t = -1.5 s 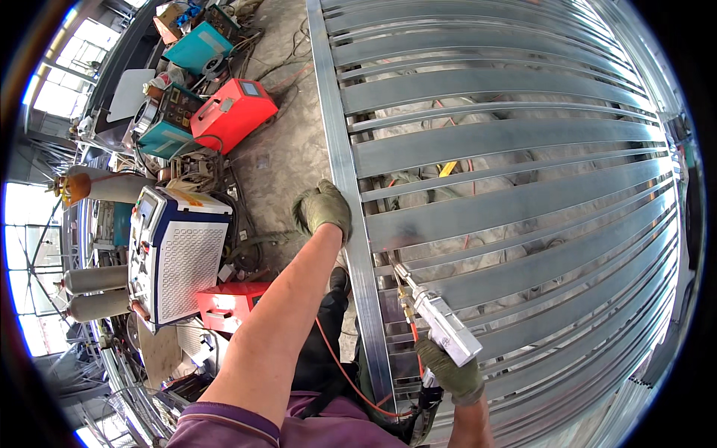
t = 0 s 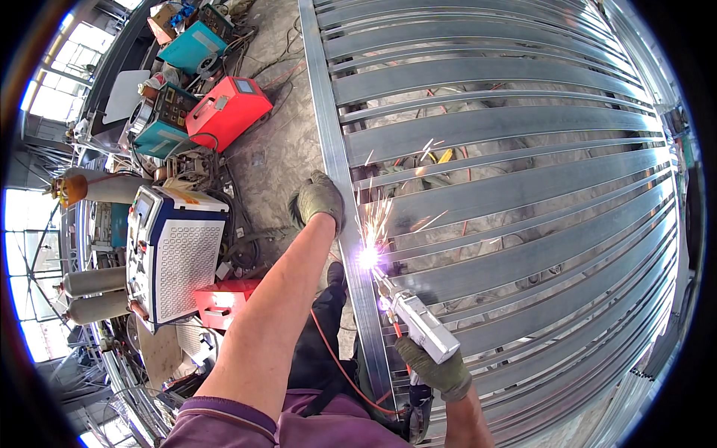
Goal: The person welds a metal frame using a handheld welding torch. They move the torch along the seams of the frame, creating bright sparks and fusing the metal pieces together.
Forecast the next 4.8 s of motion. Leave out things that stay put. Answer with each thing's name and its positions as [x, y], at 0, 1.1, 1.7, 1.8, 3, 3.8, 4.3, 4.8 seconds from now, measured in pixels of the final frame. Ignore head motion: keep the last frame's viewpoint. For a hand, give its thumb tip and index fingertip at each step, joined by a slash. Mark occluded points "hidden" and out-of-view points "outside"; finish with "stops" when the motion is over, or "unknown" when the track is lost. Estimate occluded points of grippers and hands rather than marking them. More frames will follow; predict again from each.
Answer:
white handheld welding torch: [423, 325] [425, 330] [458, 353] [469, 368] outside [472, 361] [444, 335] [436, 332]
left hand: [317, 173]/[316, 183] [321, 174]/[318, 183] [325, 170]/[323, 178] [323, 167]/[317, 173] outside [348, 269]/[347, 275] stops
right hand: [400, 348]/[405, 323] [401, 352]/[407, 330] [426, 369]/[431, 364] [434, 379]/[438, 377] outside [448, 382]/[451, 369] [424, 355]/[423, 338] [415, 352]/[413, 337]

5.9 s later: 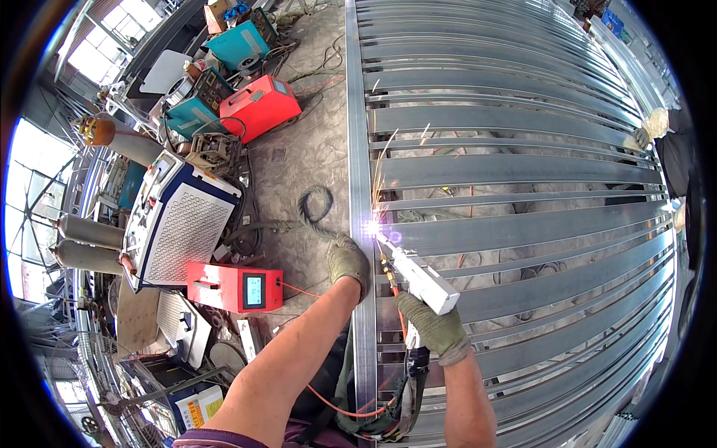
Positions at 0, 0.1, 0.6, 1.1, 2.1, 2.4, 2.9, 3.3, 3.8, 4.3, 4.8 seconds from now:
white handheld welding torch: [425, 282] [417, 283] [424, 285] [422, 287] [424, 290] [426, 290] [420, 293] [426, 296] [425, 298] stops
right hand: [400, 301]/[405, 280] [392, 302]/[396, 281] [399, 303]/[402, 284] [395, 305]/[403, 280] [399, 307]/[404, 285] [401, 310]/[405, 289] [394, 312]/[399, 291] [400, 312]/[406, 292] [401, 315]/[404, 296] [399, 319]/[402, 301] [400, 320]/[403, 303]

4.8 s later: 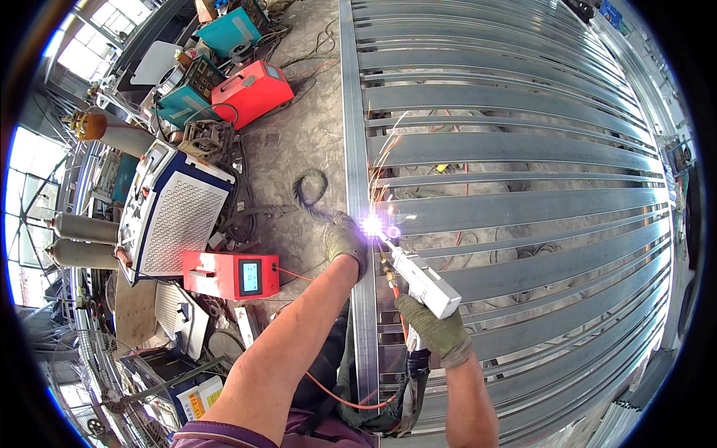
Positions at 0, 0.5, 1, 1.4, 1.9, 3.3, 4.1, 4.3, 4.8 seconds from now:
white handheld welding torch: [427, 284] [426, 287] [426, 289] [427, 291] [426, 293] [423, 271] [425, 272] [418, 272] [423, 274]
left hand: [351, 231]/[352, 234] [352, 225]/[349, 231] [352, 228]/[346, 225] [343, 217]/[354, 223] [348, 218]/[350, 225] [343, 219]/[345, 228] [347, 220]/[348, 229] [343, 235]/[336, 231] [349, 240]/[345, 229]
right hand: [401, 302]/[404, 285] [400, 307]/[403, 287] [400, 311]/[402, 293] [400, 310]/[402, 293] [401, 314]/[403, 297] [397, 288]/[402, 270] [399, 291]/[404, 272] stops

